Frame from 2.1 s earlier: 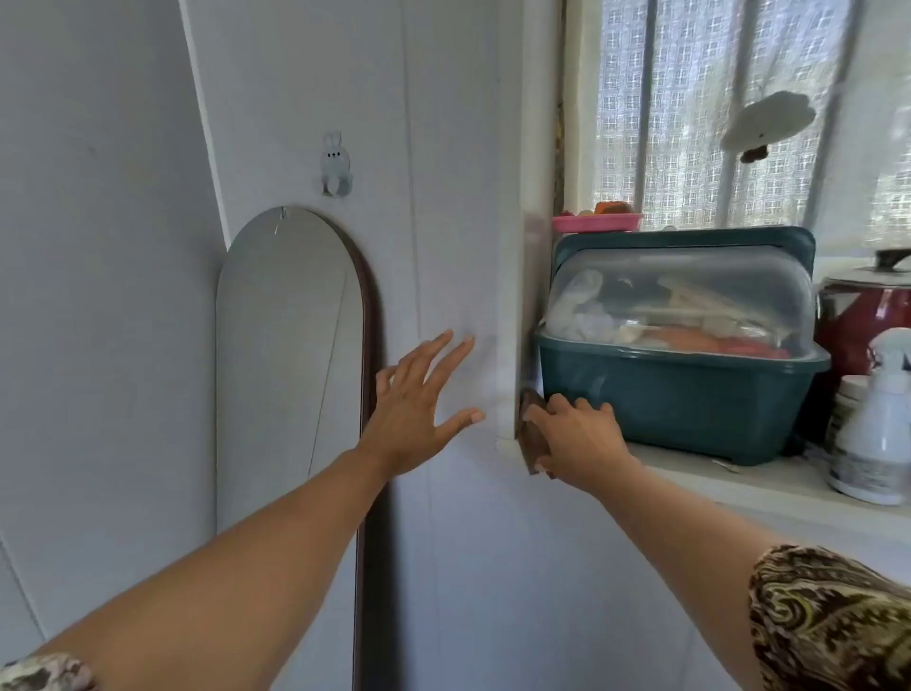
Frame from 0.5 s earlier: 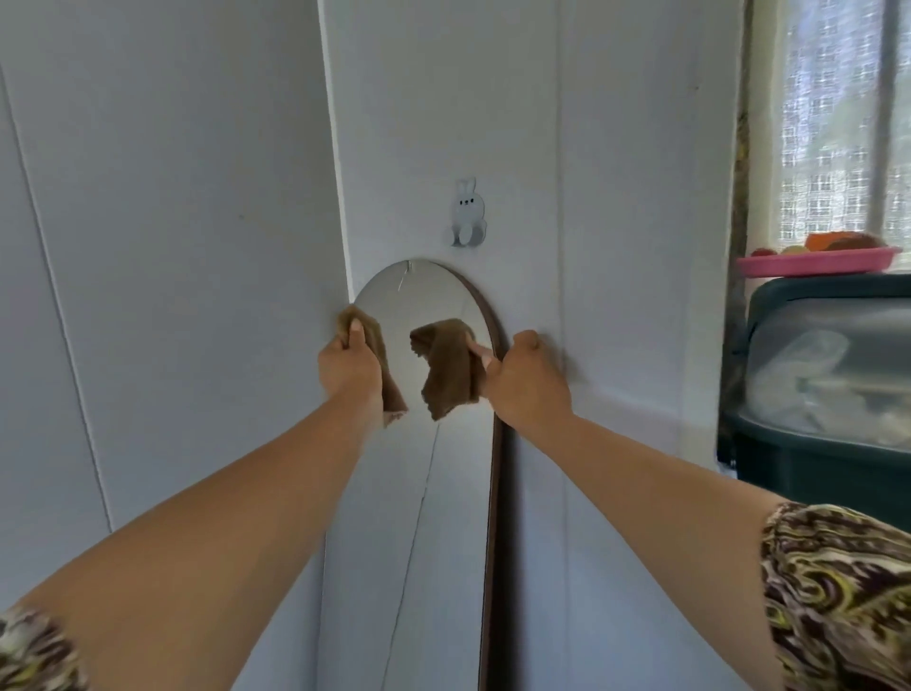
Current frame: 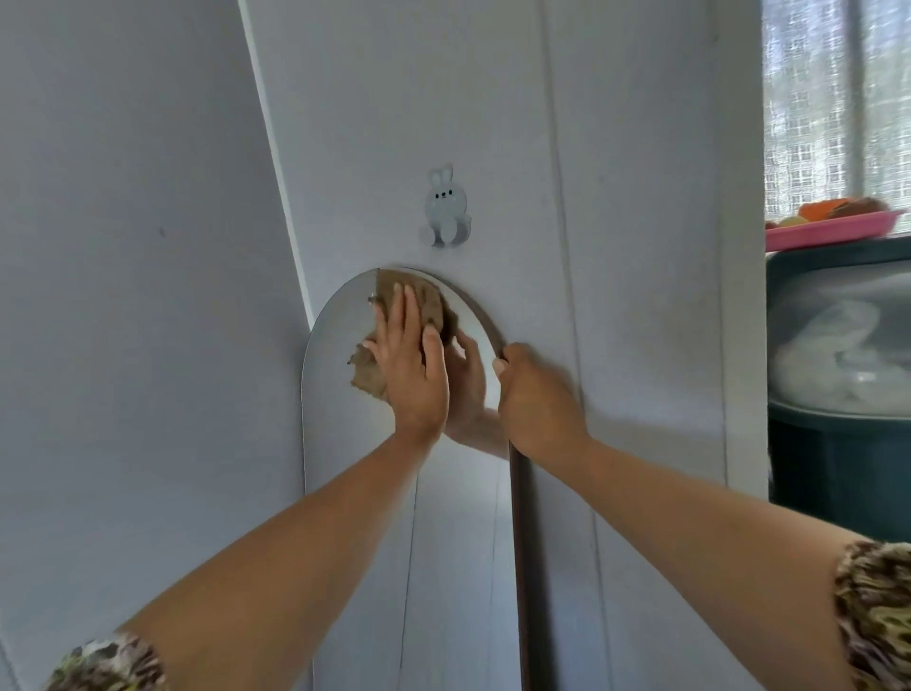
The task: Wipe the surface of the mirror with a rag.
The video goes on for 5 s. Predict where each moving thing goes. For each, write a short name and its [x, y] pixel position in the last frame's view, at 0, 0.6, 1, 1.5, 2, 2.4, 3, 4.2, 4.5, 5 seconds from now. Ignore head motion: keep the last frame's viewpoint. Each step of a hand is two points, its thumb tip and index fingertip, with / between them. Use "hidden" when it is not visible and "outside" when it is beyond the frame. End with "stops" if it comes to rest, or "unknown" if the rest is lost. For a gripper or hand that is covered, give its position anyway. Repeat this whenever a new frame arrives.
brown rag: [403, 325] [333, 345] [428, 384] [386, 424] [325, 451] [439, 513] [331, 543] outside [389, 682] outside
arched mirror with wooden back: [420, 492] [419, 490] [414, 501] [414, 550] [414, 539] [410, 561] [420, 536] [429, 561] [428, 568] [429, 616]
left hand: [426, 325]/[409, 288] [340, 337]/[317, 317] [445, 400]/[444, 356] [405, 422]/[385, 387] [329, 452]/[308, 427] [459, 531]/[441, 483] [333, 543]/[304, 522] outside/[487, 683] outside/[385, 646] outside
right hand: [501, 363]/[505, 365] [500, 368]/[510, 365] [510, 395]/[500, 415] [512, 414]/[504, 408] [504, 483]/[495, 512] [509, 493]/[492, 501] [519, 558]/[510, 535] outside/[493, 677] outside outside

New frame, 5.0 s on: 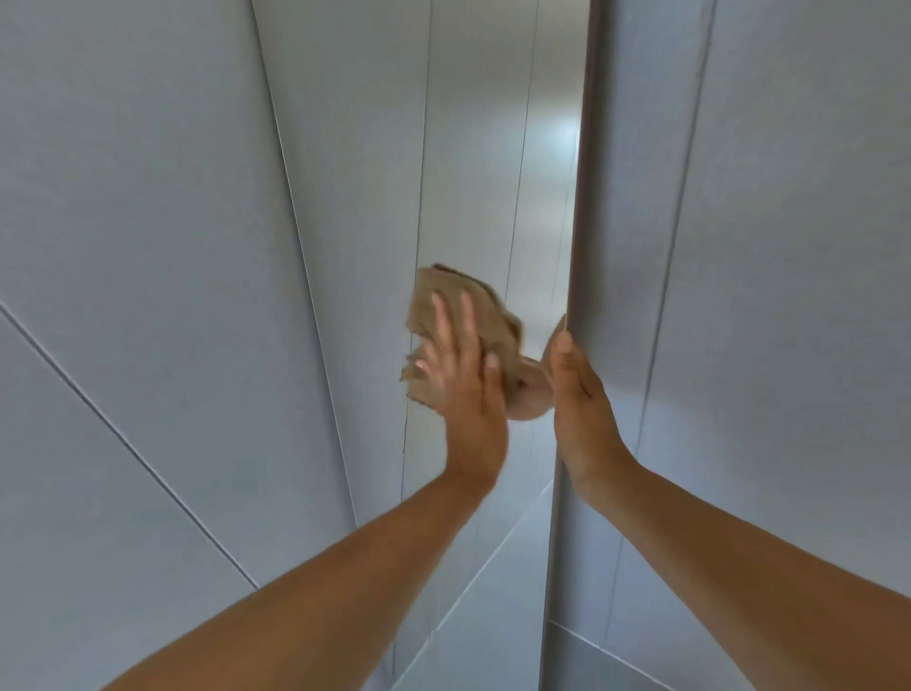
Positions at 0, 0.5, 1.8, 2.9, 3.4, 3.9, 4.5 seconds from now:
brown rag: [458, 331] [357, 367] [489, 512] [458, 542] [432, 554] [392, 557] [455, 616]
arched mirror with wooden back: [441, 242] [442, 324] [443, 470] [449, 503] [450, 515] [452, 566] [451, 598]
left hand: [485, 346]/[463, 294] [357, 360]/[327, 333] [521, 535]/[530, 497] [476, 564]/[478, 526] [451, 564]/[437, 529] [402, 556]/[381, 529] [476, 638]/[473, 605]
right hand: [559, 335]/[523, 336] [551, 394]/[546, 382] [552, 511]/[531, 501] [547, 580]/[530, 556] [545, 578]/[535, 544] [524, 601]/[558, 581] [517, 627]/[552, 595]

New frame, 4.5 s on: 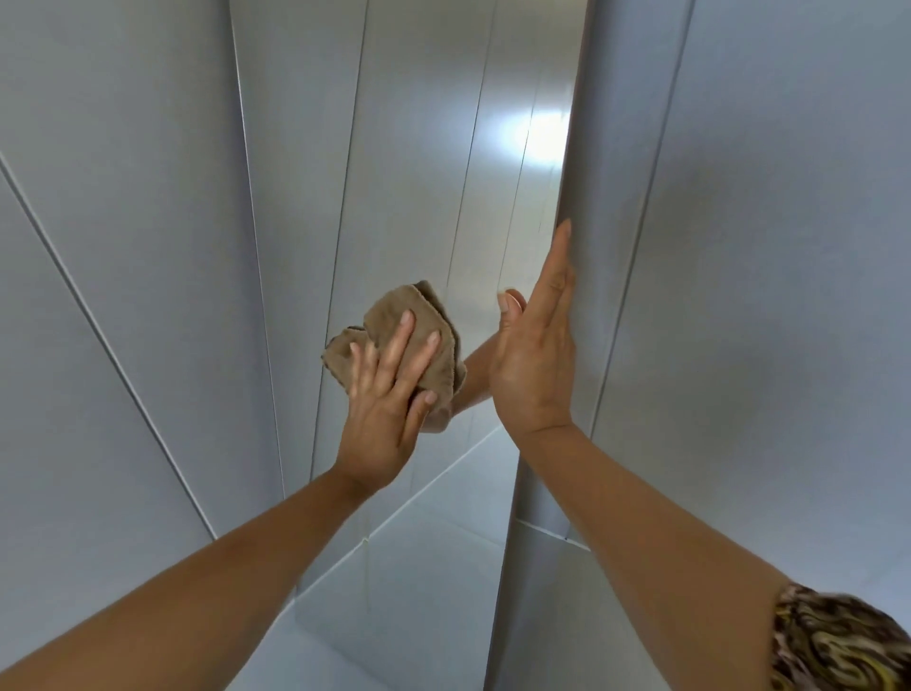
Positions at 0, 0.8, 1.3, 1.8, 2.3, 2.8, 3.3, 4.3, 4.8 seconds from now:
brown rag: [401, 342] [386, 336] [363, 343] [331, 467] [367, 553] [384, 567] [421, 526] [396, 628] [422, 609]
arched mirror with wooden back: [401, 242] [417, 262] [423, 320] [403, 349] [400, 364] [403, 383] [401, 393] [398, 411] [401, 409]
left hand: [430, 379]/[431, 324] [417, 361]/[402, 309] [394, 357]/[366, 312] [334, 457]/[300, 448] [371, 546]/[358, 538] [393, 555]/[352, 544] [452, 550]/[432, 505] [367, 584]/[384, 579] unknown
right hand: [505, 289]/[565, 225] [496, 452]/[539, 396] [498, 488]/[532, 437] [487, 511]/[522, 460] [491, 507]/[527, 462] [482, 539]/[492, 521] [483, 550]/[481, 554] stops

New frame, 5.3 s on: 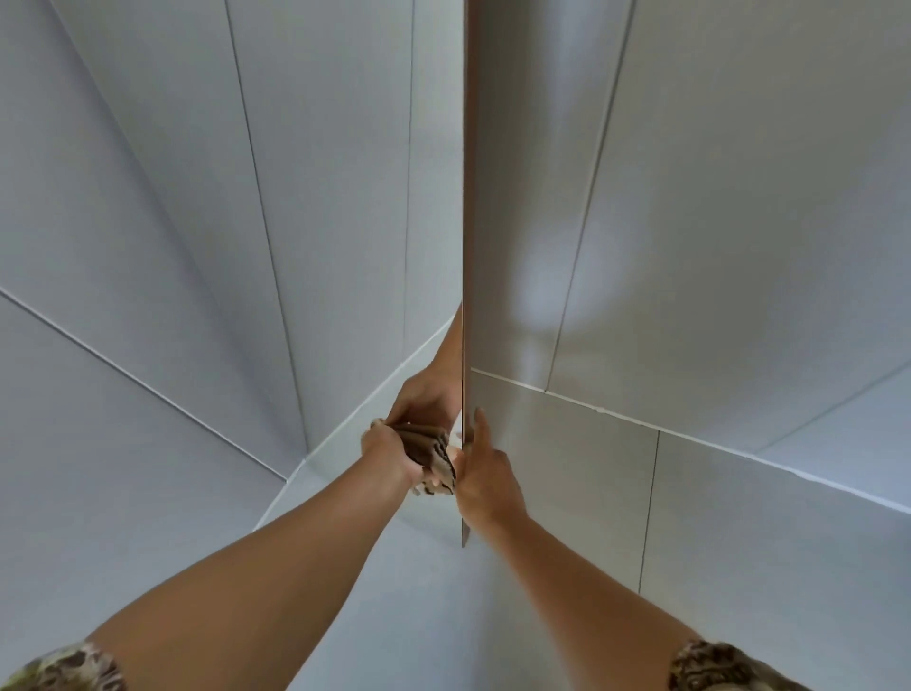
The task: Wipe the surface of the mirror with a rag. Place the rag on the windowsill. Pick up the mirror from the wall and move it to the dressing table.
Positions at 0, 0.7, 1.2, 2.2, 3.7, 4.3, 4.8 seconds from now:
brown rag: [424, 456] [461, 191] outside hidden hidden hidden hidden
left hand: [390, 421]/[419, 422] [417, 160]/[434, 119] unknown
right hand: [451, 445]/[472, 409] [469, 297]/[523, 226] unknown

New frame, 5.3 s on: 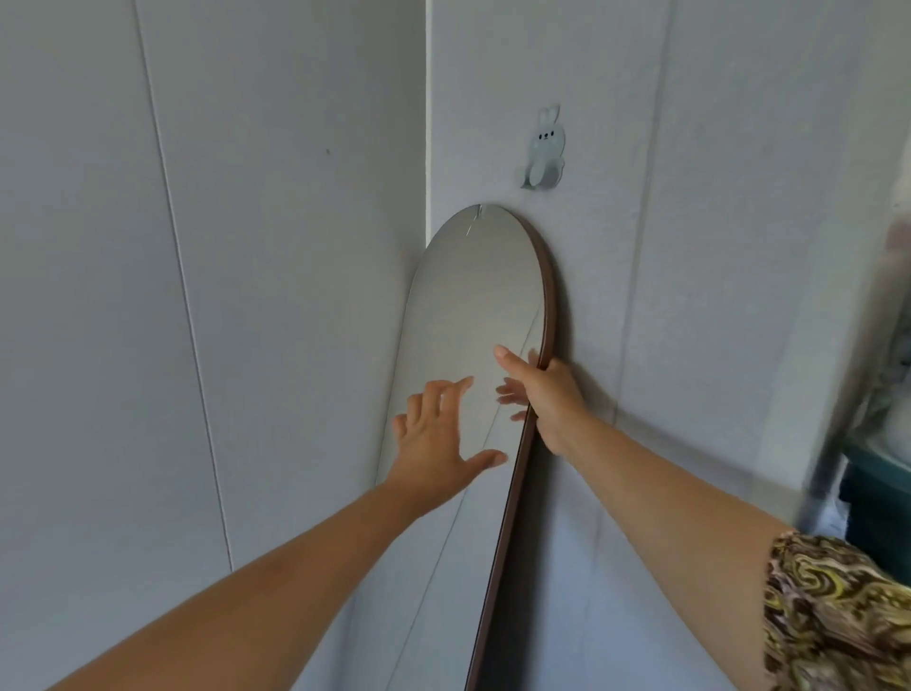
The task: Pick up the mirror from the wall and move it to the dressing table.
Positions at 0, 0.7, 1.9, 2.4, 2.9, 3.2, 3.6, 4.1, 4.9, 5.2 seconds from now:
arched mirror with wooden back: [455, 449] [383, 430] [105, 469] [122, 448] [120, 450] [124, 446] [124, 447] [127, 450] [151, 490] [234, 528]
left hand: [506, 449]/[469, 370] [400, 429]/[358, 352] outside outside outside outside outside outside outside outside
right hand: [493, 347]/[506, 361] [340, 306]/[381, 317] [182, 397]/[254, 381] [156, 405]/[239, 395] [158, 411]/[224, 402] [158, 415]/[222, 403] [154, 415]/[210, 402] [160, 422]/[240, 417] [130, 506]/[201, 490] [192, 596]/[275, 581]

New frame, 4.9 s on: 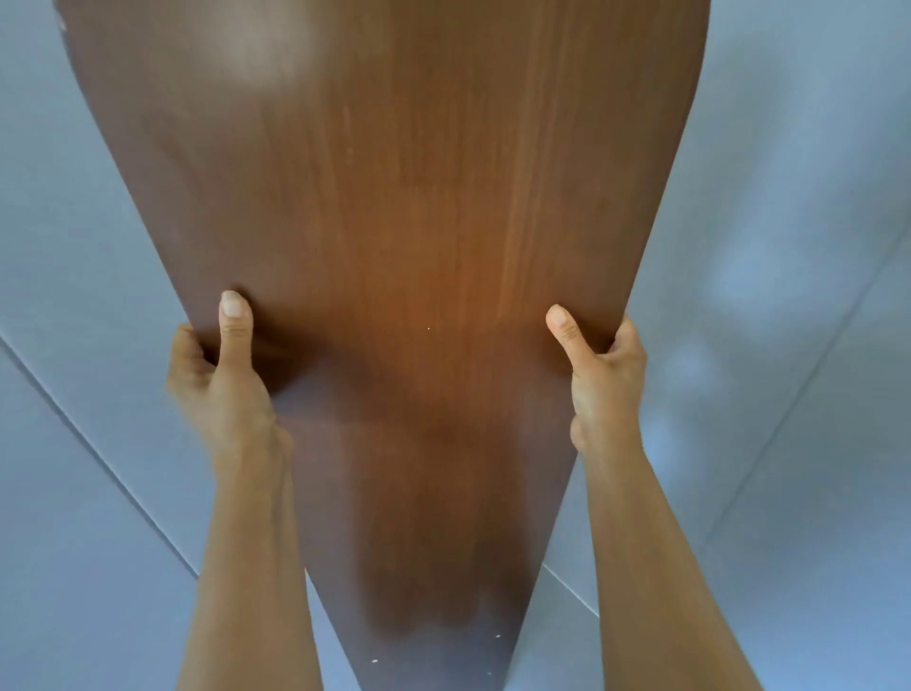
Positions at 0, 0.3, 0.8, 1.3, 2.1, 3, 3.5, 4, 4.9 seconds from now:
arched mirror with wooden back: [416, 328] [576, 352] outside hidden hidden hidden hidden hidden hidden
left hand: [219, 288]/[231, 345] [396, 262]/[391, 324] outside outside unknown
right hand: [547, 308]/[576, 294] [750, 346]/[778, 335] outside unknown

